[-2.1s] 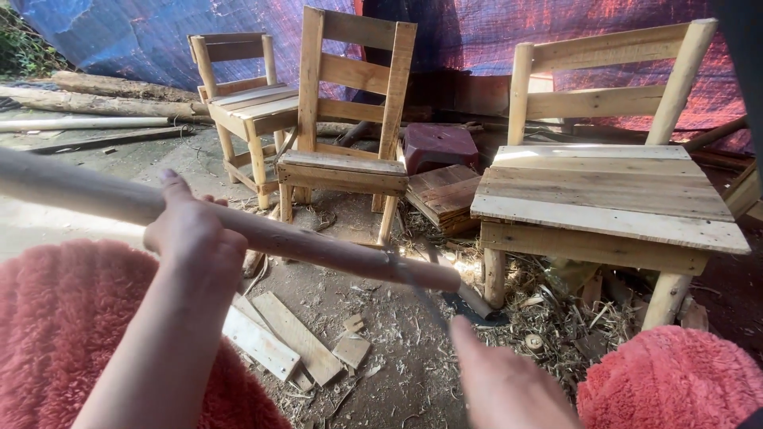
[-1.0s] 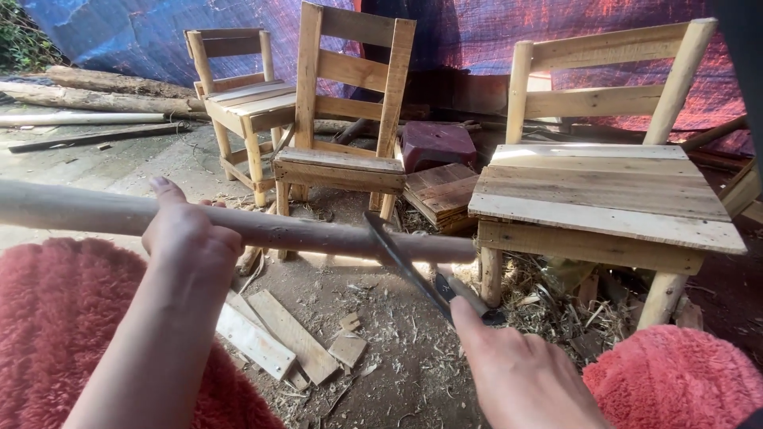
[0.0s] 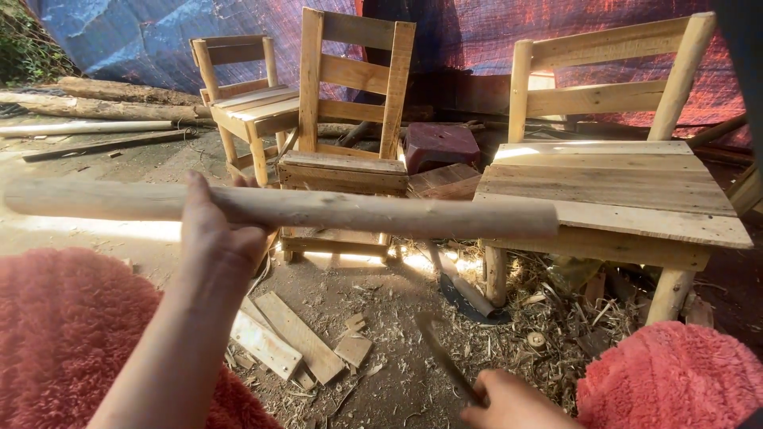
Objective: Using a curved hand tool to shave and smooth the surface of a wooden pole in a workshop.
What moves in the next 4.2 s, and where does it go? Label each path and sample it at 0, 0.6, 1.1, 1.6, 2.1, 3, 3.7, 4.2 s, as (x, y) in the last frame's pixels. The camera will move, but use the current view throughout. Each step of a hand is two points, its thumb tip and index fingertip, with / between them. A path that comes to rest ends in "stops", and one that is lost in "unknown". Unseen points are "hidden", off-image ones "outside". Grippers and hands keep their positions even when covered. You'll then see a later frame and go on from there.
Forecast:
peeled wooden pole: (280, 209) (475, 261) (488, 272) (350, 219) (289, 201) (308, 198) (287, 191) (289, 182)
curved hooked knife: (453, 369) (456, 378) (456, 378) (456, 378) (469, 326) (397, 264) (388, 310) (373, 231)
left hand: (191, 170)/(223, 183) (347, 227)/(368, 248) (464, 311)/(438, 240) (391, 238)/(380, 238) (310, 198)/(291, 193) (340, 218)/(319, 203) (320, 215)/(295, 206) (301, 194)/(306, 191)
right hand: (461, 417)/(469, 405) (508, 259)/(517, 241) (440, 295)/(460, 245) (459, 411)/(497, 365) (461, 368)/(458, 366) (416, 339)/(408, 343) (407, 361)/(400, 361) (413, 289)/(413, 305)

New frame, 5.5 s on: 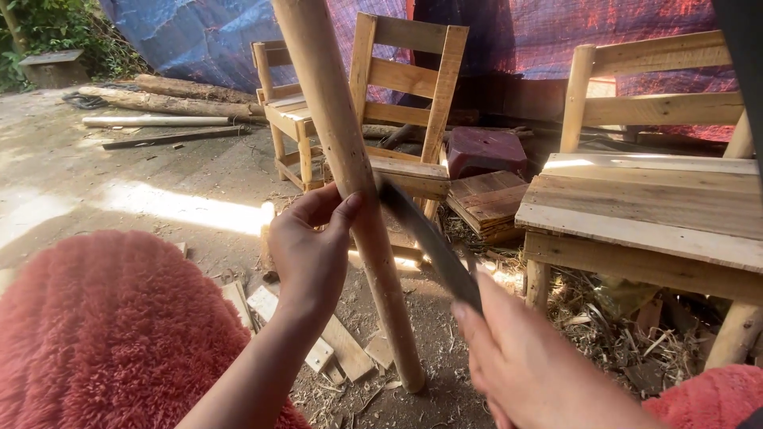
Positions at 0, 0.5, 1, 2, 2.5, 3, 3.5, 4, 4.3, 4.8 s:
peeled wooden pole: (351, 173) (367, 177) (356, 173) (367, 175) (350, 178) (344, 184) (330, 183) (301, 199) (313, 193) (330, 185)
curved hooked knife: (444, 256) (454, 275) (445, 260) (459, 250) (444, 285) (447, 352) (440, 336) (406, 294) (425, 331) (423, 283)
left hand: (359, 199)/(352, 188) (372, 202)/(364, 188) (366, 201)/(357, 190) (373, 202)/(365, 190) (357, 206)/(360, 197) (348, 205)/(351, 195) (349, 199)/(327, 203) (334, 200)/(308, 206) (348, 204)/(323, 210) (362, 201)/(337, 206)
right hand: (455, 321)/(451, 339) (457, 335)/(450, 296) (451, 320)/(451, 338) (464, 341)/(453, 345) (451, 368)/(440, 332) (452, 400)/(442, 371) (445, 388)/(429, 361) (417, 358)/(404, 347) (432, 400)/(438, 396) (431, 354)/(427, 352)

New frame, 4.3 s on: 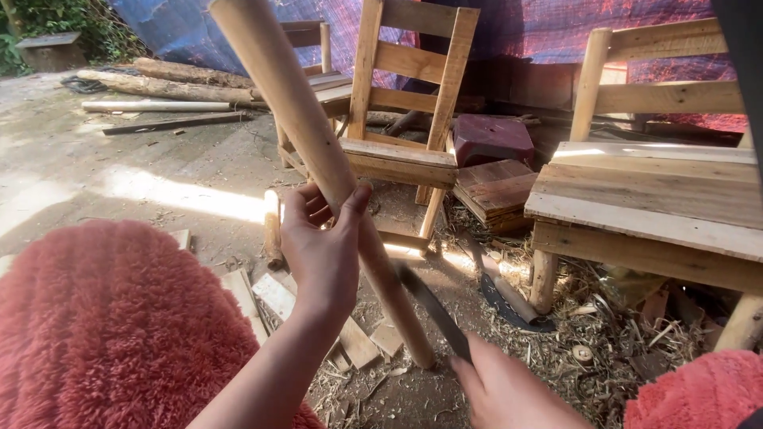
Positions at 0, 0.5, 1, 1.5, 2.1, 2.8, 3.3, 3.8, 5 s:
peeled wooden pole: (331, 176) (349, 168) (356, 170) (377, 167) (364, 169) (352, 184) (360, 192) (376, 184) (357, 189)
curved hooked knife: (439, 317) (439, 269) (445, 300) (459, 289) (439, 258) (458, 273) (442, 298) (459, 333) (457, 339)
left hand: (367, 188)/(341, 193) (382, 185)/(355, 189) (392, 189)/(365, 190) (409, 208)/(384, 194) (397, 202)/(363, 166) (392, 213)/(375, 207) (391, 213)/(374, 212) (389, 216)/(395, 212) (377, 226)/(369, 210)
right hand: (447, 384)/(452, 380) (447, 339)/(443, 337) (456, 355)/(444, 330) (473, 331)/(461, 296) (449, 301)/(451, 234) (464, 333)/(459, 337) (454, 364)/(454, 348) (470, 391)/(461, 367) (467, 403)/(462, 392)

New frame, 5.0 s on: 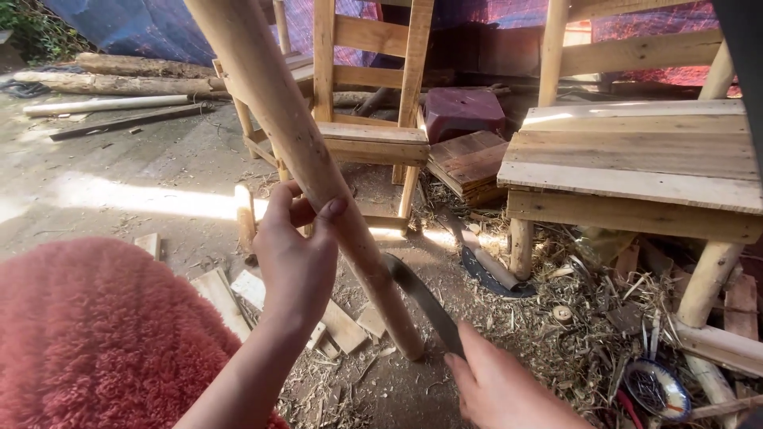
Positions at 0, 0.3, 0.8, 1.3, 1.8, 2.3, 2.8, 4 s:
peeled wooden pole: (312, 169) (308, 168) (306, 172) (301, 175) (289, 168) (258, 169) (264, 174) (258, 183)
curved hooked knife: (432, 310) (420, 279) (425, 310) (434, 332) (435, 299) (422, 270) (462, 285) (417, 267)
left hand: (338, 205)/(329, 189) (332, 204)/(322, 185) (319, 209)/(318, 180) (355, 222)/(340, 211) (336, 192)/(330, 195) (315, 189)/(315, 196) (304, 175)/(294, 184) (313, 182)/(293, 191)
right hand: (445, 370)/(440, 360) (433, 346)/(432, 330) (436, 370)/(441, 333) (444, 382)/(440, 380) (458, 387)/(458, 371) (456, 365)/(452, 339) (481, 377)/(477, 345) (459, 366)/(452, 333)

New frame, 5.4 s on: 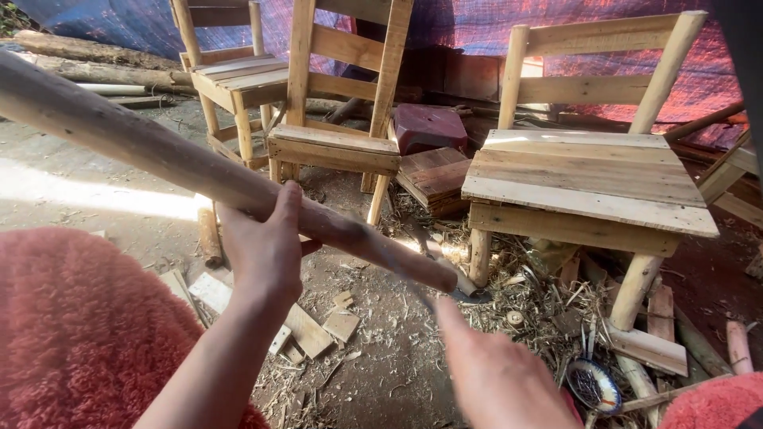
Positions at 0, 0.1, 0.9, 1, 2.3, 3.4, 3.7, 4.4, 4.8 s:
peeled wooden pole: (236, 188) (236, 189) (236, 192) (235, 189) (232, 210) (231, 205) (230, 206) (242, 207) (248, 179)
curved hooked knife: (411, 284) (434, 284) (396, 270) (380, 267) (440, 280) (475, 296) (465, 294) (534, 278) (522, 274)
left hand: (295, 184)/(265, 189) (288, 184)/(256, 191) (298, 189)/(265, 198) (296, 188)/(269, 196) (271, 194)/(248, 219) (255, 189)/(251, 207) (253, 185)/(244, 209) (249, 184)/(253, 200) (318, 224)/(310, 220)
right hand: (449, 376)/(434, 343) (454, 359)/(449, 344) (448, 365)/(432, 320) (442, 368)/(427, 327) (499, 370)/(467, 326) (530, 382)/(494, 333) (502, 374)/(481, 327) (550, 335)/(560, 343) (536, 332)/(540, 344)

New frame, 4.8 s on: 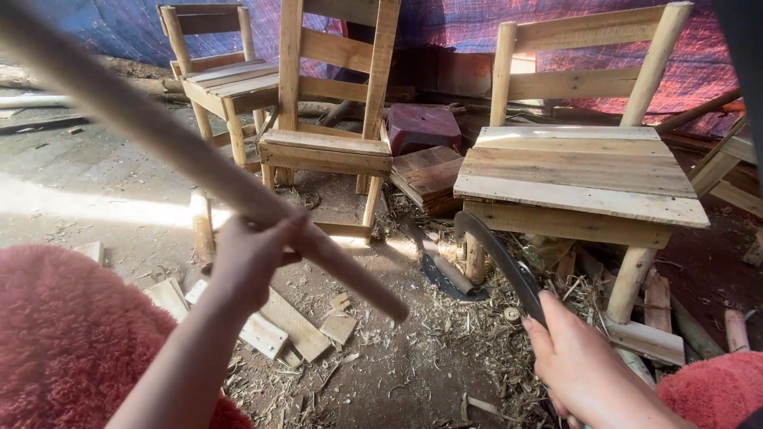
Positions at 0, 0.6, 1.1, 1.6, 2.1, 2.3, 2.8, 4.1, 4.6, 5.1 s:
peeled wooden pole: (232, 185) (315, 175) (317, 165) (342, 167) (337, 174) (322, 173) (325, 178) (282, 180) (286, 176) (299, 182)
curved hooked knife: (510, 268) (443, 268) (423, 292) (432, 310) (421, 255) (414, 289) (414, 287) (425, 290) (424, 339) (431, 328)
left hand: (304, 227)/(297, 224) (350, 234)/(354, 237) (345, 208)/(330, 214) (365, 210)/(345, 217) (352, 208)/(337, 217) (345, 213)/(333, 219) (341, 209)/(333, 217) (338, 203)/(318, 211) (336, 206)/(314, 178) (350, 224)/(333, 207)
right hand: (526, 325)/(530, 337) (456, 322)/(441, 294) (433, 352)/(419, 348) (438, 367)/(428, 338) (434, 325)/(419, 293) (428, 342)/(418, 325) (427, 342)/(417, 327) (447, 329)/(441, 348) (447, 371)/(443, 381) (456, 364)/(455, 377)

